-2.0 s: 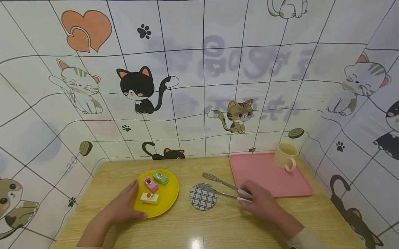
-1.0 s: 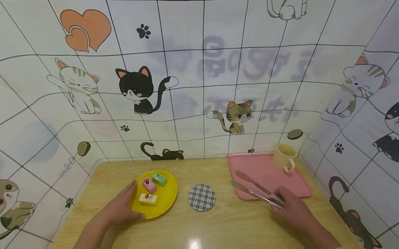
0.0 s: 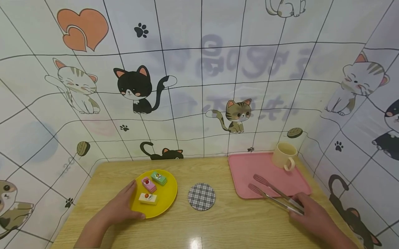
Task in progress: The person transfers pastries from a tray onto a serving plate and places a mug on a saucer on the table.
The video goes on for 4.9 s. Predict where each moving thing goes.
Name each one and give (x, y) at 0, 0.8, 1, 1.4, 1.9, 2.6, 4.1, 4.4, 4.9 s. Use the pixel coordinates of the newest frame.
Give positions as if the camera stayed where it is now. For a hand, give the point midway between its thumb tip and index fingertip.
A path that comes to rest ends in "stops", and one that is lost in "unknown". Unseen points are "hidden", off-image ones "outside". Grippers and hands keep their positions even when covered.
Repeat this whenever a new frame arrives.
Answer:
right hand: (293, 207) (293, 208) (293, 208) (292, 202) (296, 181) (296, 162) stops

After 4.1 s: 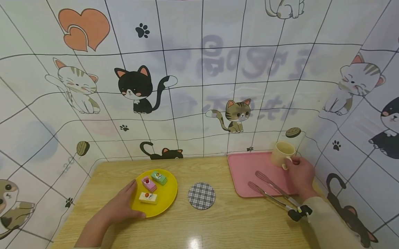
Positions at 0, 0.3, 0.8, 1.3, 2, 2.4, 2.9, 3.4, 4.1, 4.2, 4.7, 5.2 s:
cream mug: (283, 154) (283, 155) (282, 156) (281, 155) (274, 156) (266, 159) (258, 162) (248, 165) (237, 171) (234, 173) (224, 177) (218, 180)
right hand: (292, 159) (292, 160) (292, 161) (292, 162) (287, 162) (281, 166) (273, 170) (264, 173) (251, 179) (249, 180) (239, 183) (233, 186)

